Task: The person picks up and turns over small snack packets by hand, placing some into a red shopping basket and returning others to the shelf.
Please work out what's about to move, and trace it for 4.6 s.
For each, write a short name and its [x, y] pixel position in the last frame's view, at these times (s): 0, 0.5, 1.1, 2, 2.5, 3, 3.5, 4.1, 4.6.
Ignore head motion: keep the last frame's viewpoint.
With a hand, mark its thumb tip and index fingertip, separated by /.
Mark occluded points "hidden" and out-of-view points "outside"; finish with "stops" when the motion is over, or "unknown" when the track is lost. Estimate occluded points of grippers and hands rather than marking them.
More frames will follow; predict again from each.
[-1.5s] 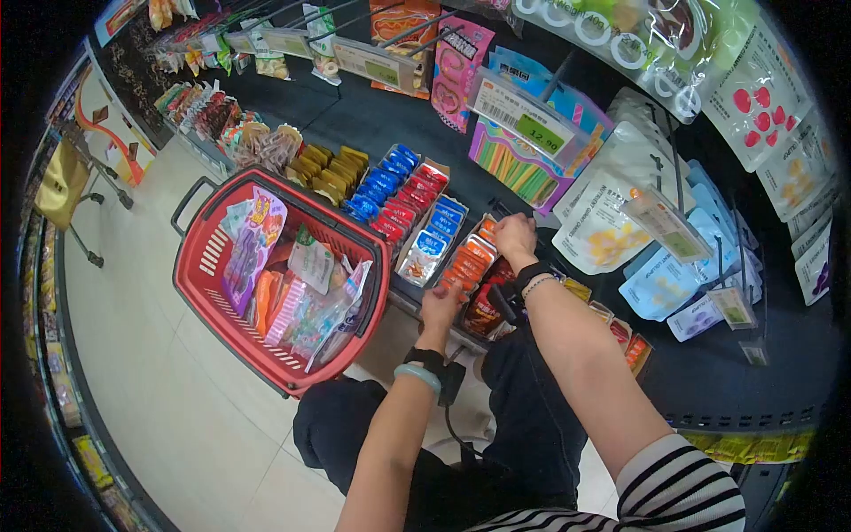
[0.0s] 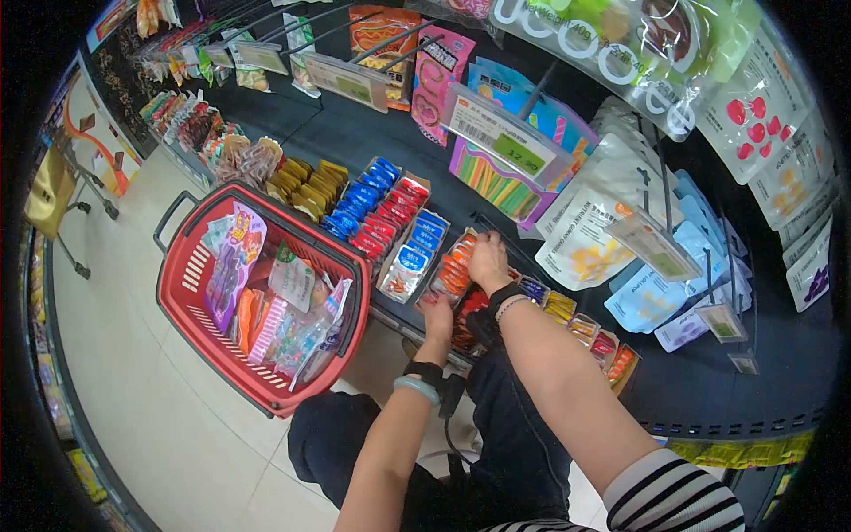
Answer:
left hand: [447, 293]/[433, 290] [447, 290]/[423, 292] [422, 290]/[414, 306] [440, 289]/[404, 302] [438, 290]/[404, 300] [435, 293]/[404, 301] [430, 299]/[406, 304] stops
right hand: [476, 253]/[481, 239] [474, 254]/[480, 246] [456, 245]/[465, 247] [446, 256]/[459, 260] [450, 255]/[460, 257] [461, 268]/[460, 259] [461, 266]/[458, 243] [455, 270]/[456, 249] [459, 274]/[449, 261]

